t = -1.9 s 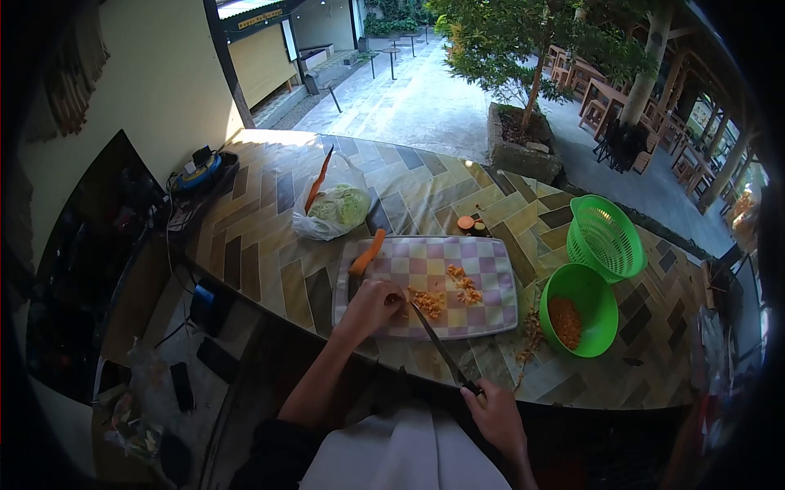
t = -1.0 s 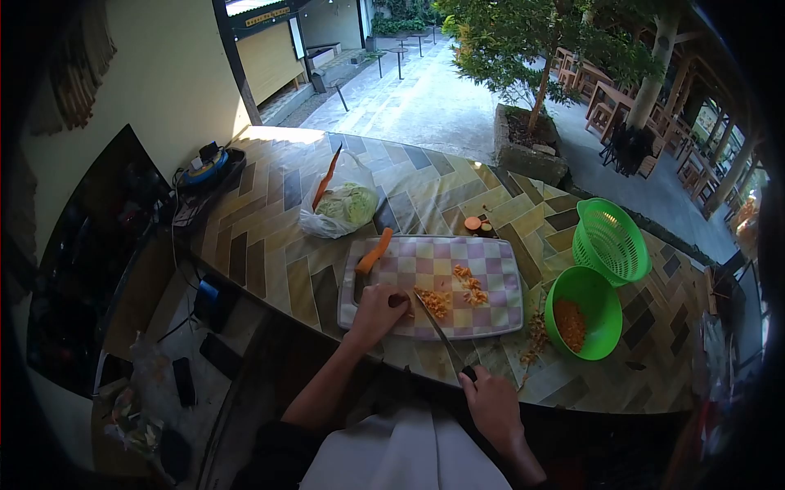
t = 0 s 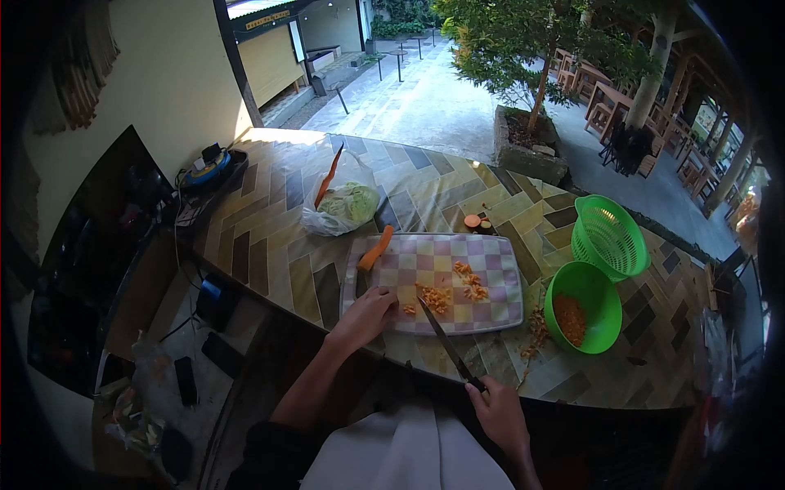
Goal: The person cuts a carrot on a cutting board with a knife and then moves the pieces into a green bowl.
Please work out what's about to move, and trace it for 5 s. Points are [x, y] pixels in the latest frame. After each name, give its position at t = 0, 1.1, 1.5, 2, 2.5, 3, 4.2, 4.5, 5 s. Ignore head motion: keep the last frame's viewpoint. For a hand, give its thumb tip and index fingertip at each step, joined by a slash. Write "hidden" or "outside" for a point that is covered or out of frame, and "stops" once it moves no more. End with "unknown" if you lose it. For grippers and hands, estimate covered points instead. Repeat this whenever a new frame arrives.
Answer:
kitchen knife with black handle: [451, 350] [439, 348] [433, 346] [430, 337] [427, 339] [449, 332] [460, 336] [463, 338] [473, 342]
left hand: [393, 308]/[396, 304] [404, 314]/[406, 307] [401, 314]/[403, 307] [404, 313]/[399, 308] [401, 311]/[397, 306] [415, 309]/[418, 303] [441, 293]/[442, 276] [438, 298]/[434, 284] [441, 267]/[447, 257]
right hand: [469, 387]/[479, 392] [455, 386]/[467, 393] [445, 389]/[460, 394] [443, 374]/[458, 380] [439, 371]/[455, 376] [460, 366]/[474, 373] [474, 374]/[489, 368] [482, 377]/[495, 369] [489, 382]/[501, 378]

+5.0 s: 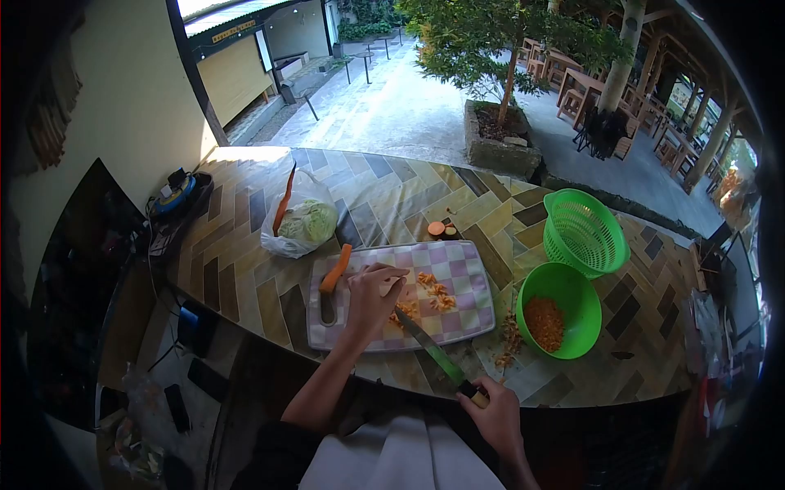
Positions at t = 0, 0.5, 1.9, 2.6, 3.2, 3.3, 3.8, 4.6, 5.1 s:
kitchen knife with black handle: [440, 356] [465, 342] [466, 339] [415, 345] [407, 351] stops
small bunch of carrot strips: hidden [422, 276] [413, 265] [369, 316] stops
left hand: [401, 283]/[406, 273] [416, 280]/[429, 271] [415, 266]/[416, 261] [366, 318]/[366, 309] [360, 323]/[360, 313] stops
right hand: [460, 396]/[473, 390] [481, 390]/[496, 388] [482, 385]/[494, 384] [437, 381]/[448, 383] [428, 385]/[439, 384] stops

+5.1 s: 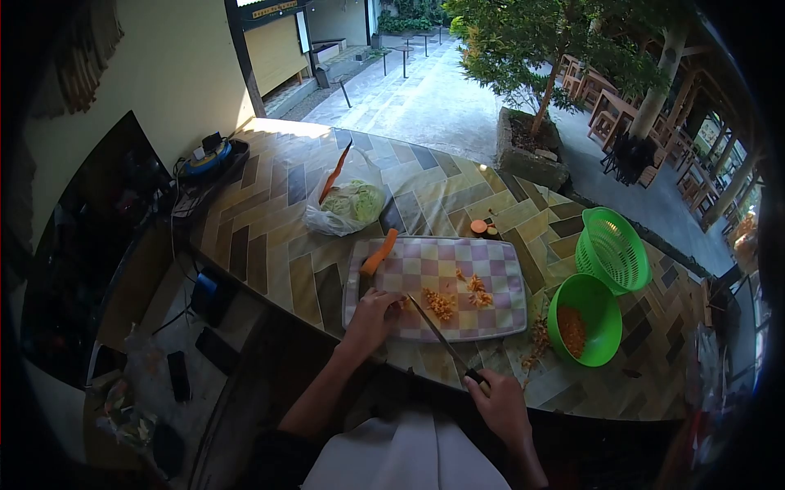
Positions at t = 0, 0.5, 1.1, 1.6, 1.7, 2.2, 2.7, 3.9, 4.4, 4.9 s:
left hand: [395, 310]/[402, 297] [401, 302]/[402, 280] [401, 314]/[410, 298] [406, 313]/[414, 294] [408, 310]/[409, 292] [402, 312]/[401, 299] [399, 307]/[402, 297] [402, 306]/[399, 300] [397, 305]/[396, 301] [406, 302]/[404, 299]
right hand: [467, 381]/[476, 379] [474, 380]/[484, 380] [476, 383]/[486, 382] [480, 386]/[488, 383] [479, 387]/[488, 384] [473, 385]/[482, 384] [466, 379]/[477, 378] [454, 372]/[468, 377] [454, 380]/[467, 385] [466, 378]/[480, 387]

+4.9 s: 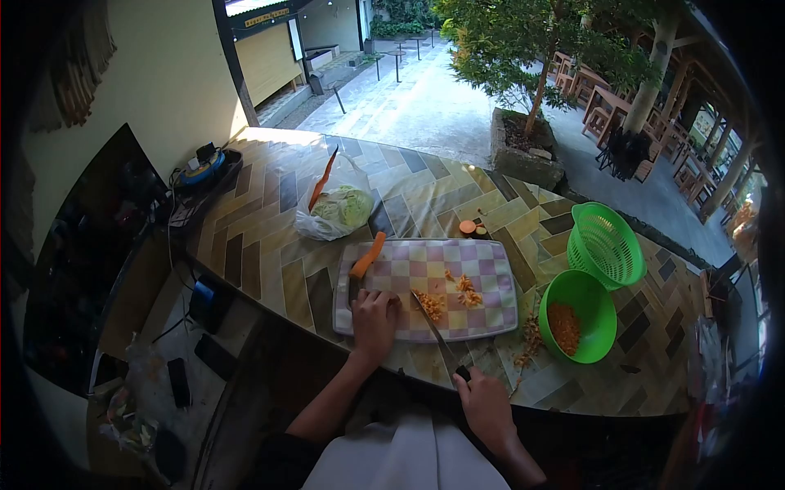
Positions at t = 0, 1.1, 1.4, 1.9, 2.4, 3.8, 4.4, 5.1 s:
kitchen knife with black handle: [442, 343] [466, 349] [483, 342] [479, 340] [477, 340] [437, 341] stops
small bunch of carrot strips: hidden hidden hidden [451, 279] [444, 277] [391, 302] stops
left hand: [394, 303]/[393, 300] [427, 283]/[435, 271] [440, 280]/[457, 272] [444, 277]/[448, 276] [439, 277]/[442, 270] [386, 305]/[386, 298] [385, 306]/[384, 302] [386, 300]/[385, 290]
right hand: [455, 378]/[470, 386] [484, 402]/[496, 396] [496, 400]/[505, 398] [494, 395]/[503, 394] [490, 391]/[500, 389] [455, 381]/[466, 379] stops

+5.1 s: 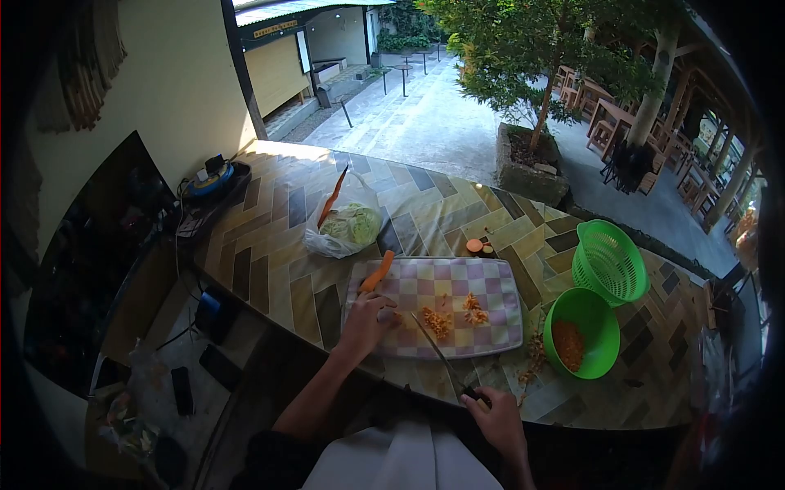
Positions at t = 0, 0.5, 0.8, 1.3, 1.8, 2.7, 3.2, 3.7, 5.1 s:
kitchen knife with black handle: [444, 360] [445, 361] [447, 362] [443, 362] [442, 362] [438, 359] [440, 354] [439, 358] [472, 366]
left hand: [394, 318]/[393, 308] [399, 322]/[398, 309] [399, 322]/[401, 311] [398, 324]/[403, 309] [394, 324]/[401, 313] [400, 322]/[401, 314] [397, 324]/[401, 317] [400, 323]/[399, 316] [438, 311]/[436, 302]
right hand: [464, 399]/[475, 396] [466, 400]/[476, 396] [466, 400]/[476, 398] [463, 399]/[473, 396] [461, 397]/[470, 394] [458, 395]/[470, 400] [460, 390]/[467, 389] [461, 390]/[470, 393] [490, 411]/[504, 399]

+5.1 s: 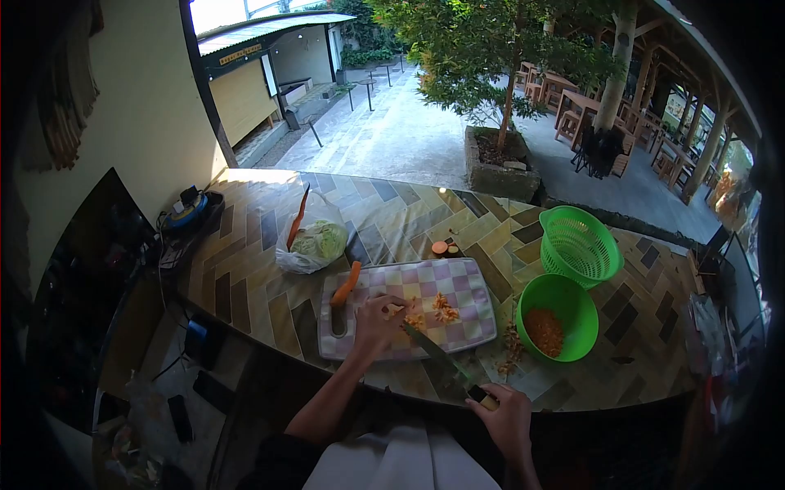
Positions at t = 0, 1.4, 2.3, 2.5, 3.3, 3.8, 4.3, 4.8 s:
kitchen knife with black handle: [445, 361] [455, 359] [415, 362] [416, 365] [435, 360] [457, 353] [479, 356] [480, 353]
left hand: [407, 313]/[404, 305] [410, 303]/[414, 292] [373, 331]/[376, 319] [378, 331]/[379, 324] [395, 311]/[395, 308] [412, 295]/[405, 295] [446, 293]/[433, 297] [434, 299]/[440, 297]
right hand: [470, 404]/[483, 391] [476, 404]/[488, 395] [439, 402]/[451, 399] [439, 400]/[451, 399] [455, 395]/[466, 403] [474, 390]/[481, 397] [492, 392]/[498, 399] [492, 389]/[500, 396]

